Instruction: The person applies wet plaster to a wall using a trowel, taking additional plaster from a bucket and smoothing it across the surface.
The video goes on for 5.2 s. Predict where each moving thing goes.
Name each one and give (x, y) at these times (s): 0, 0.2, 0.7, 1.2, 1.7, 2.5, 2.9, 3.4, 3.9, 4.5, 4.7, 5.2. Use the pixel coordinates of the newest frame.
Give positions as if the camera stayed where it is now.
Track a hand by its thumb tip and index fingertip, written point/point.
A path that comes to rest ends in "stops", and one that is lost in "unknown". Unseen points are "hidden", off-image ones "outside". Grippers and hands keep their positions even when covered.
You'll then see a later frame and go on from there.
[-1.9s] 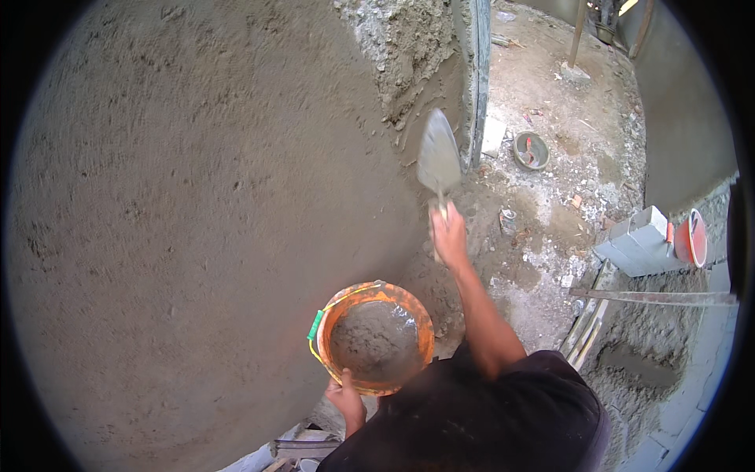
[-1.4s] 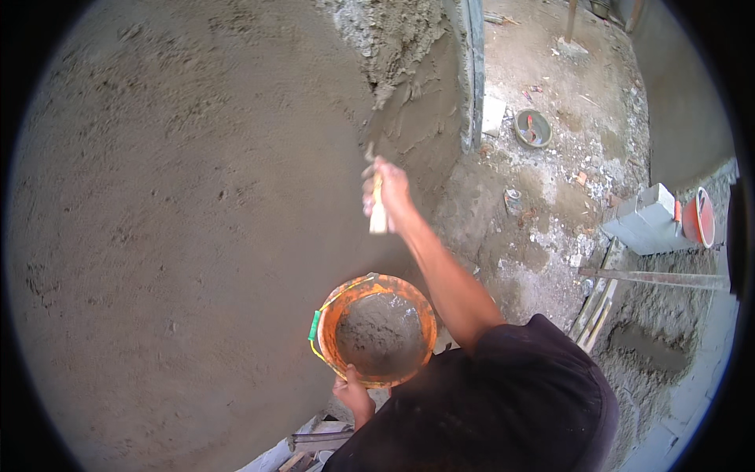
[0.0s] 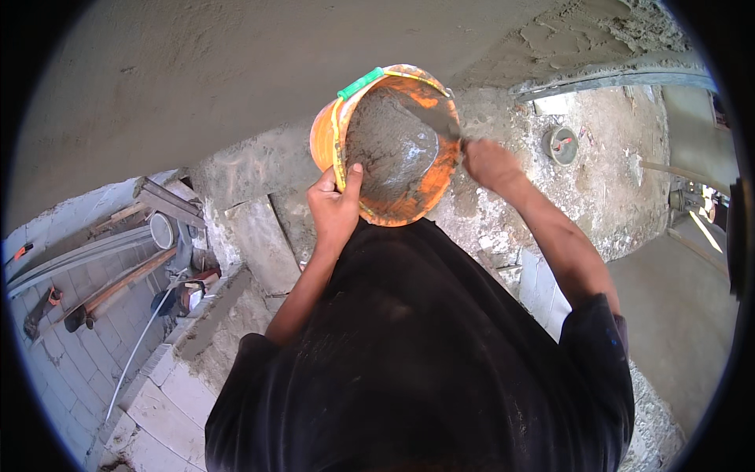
orange bucket with green handle grip: (388, 146) (391, 147) (400, 146) (385, 144) (388, 142) (386, 140) (387, 139) (375, 137) (387, 131) (392, 131) (401, 139) (396, 149)
metal trowel with wooden handle: (446, 129) (406, 193) (422, 195) (634, 218) (574, 118) (566, 54) (615, 84) (581, 60) (534, 62) (453, 169) (446, 128) (421, 180)
left hand: (356, 166)/(354, 184) (356, 172)/(357, 189) (344, 168)/(346, 183) (329, 168)/(331, 174) (333, 166)/(336, 170) (331, 161)/(333, 168) (327, 154)/(329, 161) (320, 159)/(319, 166) (336, 151)/(339, 157) (351, 151)/(350, 161) (359, 161)/(352, 173) (370, 169)/(361, 181)
right hand: (462, 165)/(469, 158) (426, 217)/(425, 209) (427, 223)/(428, 221) (626, 185)/(625, 190) (551, 112)/(548, 113) (540, 52)/(537, 63) (604, 74)/(597, 76) (560, 62)/(557, 69) (528, 50)/(526, 57) (462, 196)/(467, 188) (449, 163)/(451, 153) (430, 209)/(425, 196)

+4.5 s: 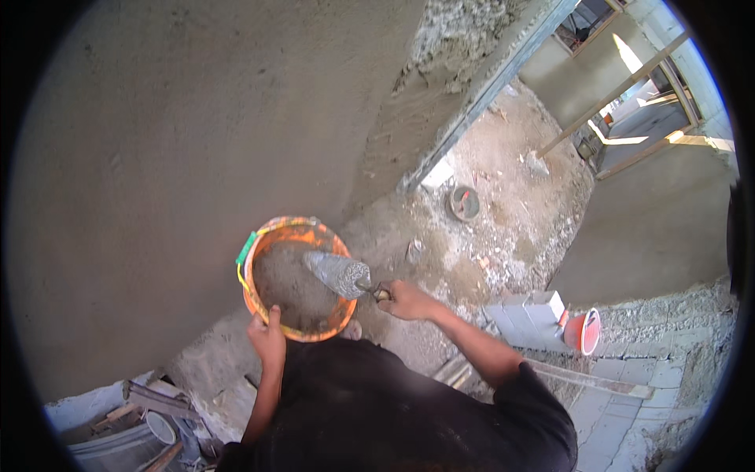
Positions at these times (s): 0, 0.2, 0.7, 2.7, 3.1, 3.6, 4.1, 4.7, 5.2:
orange bucket with green handle grip: (300, 278) (308, 281) (304, 290) (303, 276) (304, 276) (301, 277) (298, 276) (292, 277) (333, 291)
metal trowel with wooden handle: (359, 284) (343, 255) (345, 306) (435, 115) (393, 165) (398, 120) (409, 114) (338, 169) (354, 263)
left hand: (276, 305)/(279, 313) (284, 310)/(285, 322) (292, 313)/(290, 325) (258, 291)/(267, 301) (259, 291)/(265, 303) (254, 294)/(260, 306) (251, 291)/(257, 302) (253, 294)/(260, 300) (307, 313)/(306, 328)
right hand: (376, 301)/(378, 293) (359, 281)/(358, 273) (361, 324)/(356, 317) (428, 131)/(414, 136) (387, 166)/(373, 175) (385, 141)/(375, 153) (406, 120)/(390, 124) (337, 177)/(326, 186) (372, 290)/(372, 286)

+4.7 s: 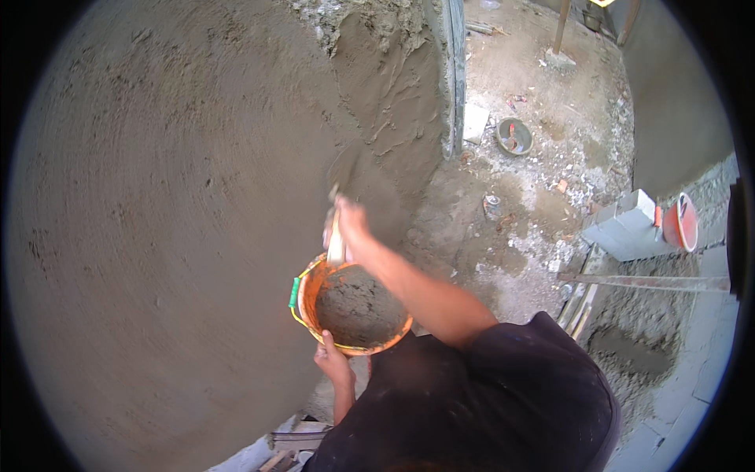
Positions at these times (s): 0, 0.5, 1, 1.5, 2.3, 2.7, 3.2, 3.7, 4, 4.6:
orange bucket with green handle grip: (355, 302) (391, 303) (400, 319) (398, 317) (400, 306) (406, 294) (398, 293) (390, 288) stops
metal trowel with wooden handle: (337, 191) (409, 263) (444, 312) (432, 273) (424, 336) (441, 310) (602, 140) (450, 141) (459, 111) (365, 89)
left hand: (324, 332)/(335, 334) (374, 333)/(381, 345) (394, 344)/(397, 352) (386, 349)/(392, 360) (369, 336)/(380, 347) (362, 320)/(369, 333) (357, 321)/(366, 324) stops
right hand: (341, 199)/(337, 213) (436, 282)/(436, 277) (459, 326)/(458, 319) (458, 297)/(453, 285) (437, 351)/(443, 346) (447, 336)/(451, 332) (558, 120)/(562, 126) (431, 165)/(441, 164) (446, 124)/(451, 121) (357, 117)/(361, 120)

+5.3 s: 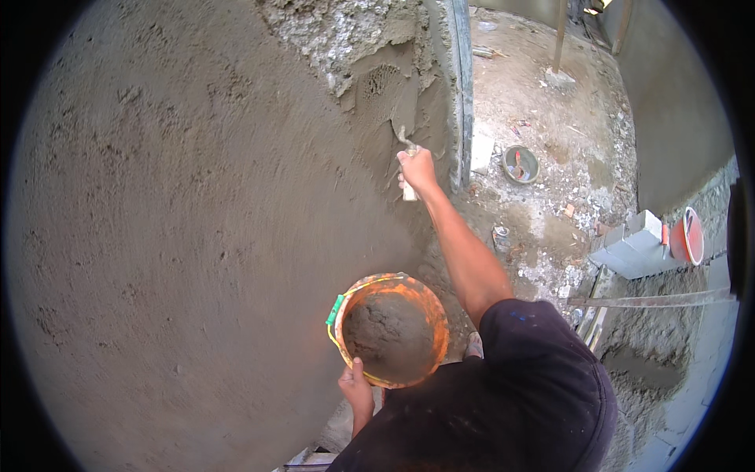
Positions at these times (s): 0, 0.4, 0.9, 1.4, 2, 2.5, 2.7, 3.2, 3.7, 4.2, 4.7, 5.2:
orange bucket with green handle grip: (392, 329) (384, 331) (402, 326) (418, 334) (416, 336) (422, 338) (431, 342) (409, 332) (426, 313) (421, 314) (398, 301) (400, 301)
metal trowel with wooden handle: (403, 130) (343, 144) (439, 306) (457, 277) (438, 336) (467, 308) (474, 329) (436, 365) (474, 333) (617, 182) (476, 218) (478, 164)
left hand: (356, 361)/(365, 365) (349, 363)/(360, 366) (366, 354)/(374, 360) (405, 361)/(407, 372) (392, 368)/(399, 381) (409, 366)/(412, 376) (425, 372)/(424, 378) (383, 370)/(392, 383) (385, 335)/(391, 342) (374, 336)/(382, 345) (353, 332)/(364, 340) (357, 327)/(365, 328)
right hand: (399, 153)/(403, 153) (339, 173)/(343, 175) (456, 312)/(457, 296) (484, 292)/(482, 285) (465, 352)/(464, 347) (486, 318)/(485, 310) (488, 337)/(487, 329) (449, 384)/(447, 380) (481, 353)/(481, 351) (577, 163)/(581, 167) (461, 236)/(470, 233) (482, 173)/(486, 174)

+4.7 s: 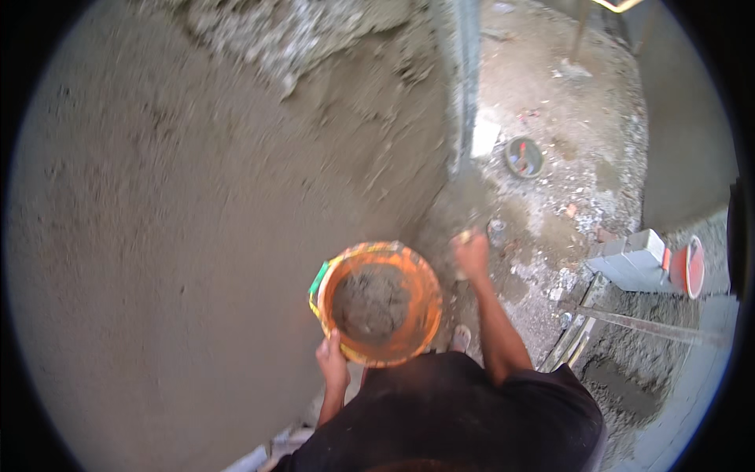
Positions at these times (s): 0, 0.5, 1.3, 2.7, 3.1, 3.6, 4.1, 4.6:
orange bucket with green handle grip: (379, 303) (382, 303) (379, 307) (380, 303) (382, 300) (375, 301) (361, 303) (367, 296)
metal trowel with wooden handle: (468, 218) (475, 160) (418, 86) (408, 75) (355, 191) (402, 287) (395, 335) (387, 318)
left hand: (331, 335)/(343, 343) (335, 330)/(345, 329) (332, 331)/(342, 333) (335, 334)/(344, 333) (338, 324)/(349, 329) (345, 318)/(352, 326) (335, 322)/(339, 336) (322, 317)/(330, 330)
right hand: (451, 236)/(461, 233) (478, 172)/(482, 171) (428, 98)/(413, 99) (413, 84)/(405, 100) (370, 218)/(381, 217) (420, 297)/(420, 286) (409, 351)/(408, 343) (400, 343)/(399, 338)

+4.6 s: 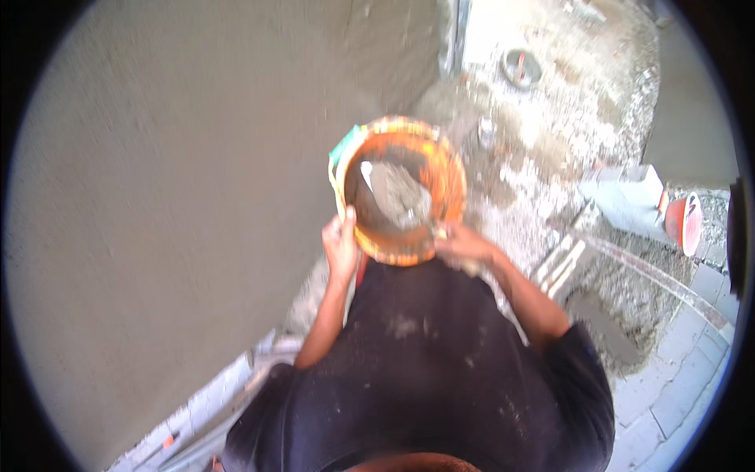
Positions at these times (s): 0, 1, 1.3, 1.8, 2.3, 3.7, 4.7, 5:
orange bucket with green handle grip: (400, 190) (390, 184) (389, 182) (404, 190) (418, 184) (450, 232) (422, 345) (392, 302)
metal trowel with wooden handle: (418, 216) (491, 77) outside outside outside (463, 221) (435, 338) (412, 341)
left hand: (350, 211)/(357, 225) (347, 226)/(358, 228) (357, 233)/(365, 226) (373, 238)/(379, 234) (382, 227)/(387, 223) (399, 245)/(397, 254) (386, 344)/(376, 358) (343, 322)/(348, 329)
right hand: (431, 243)/(428, 238) (479, 94)/(487, 93) outside (439, 5)/(441, 10) outside (482, 218)/(484, 209) (448, 358)/(450, 350) (425, 359)/(430, 352)

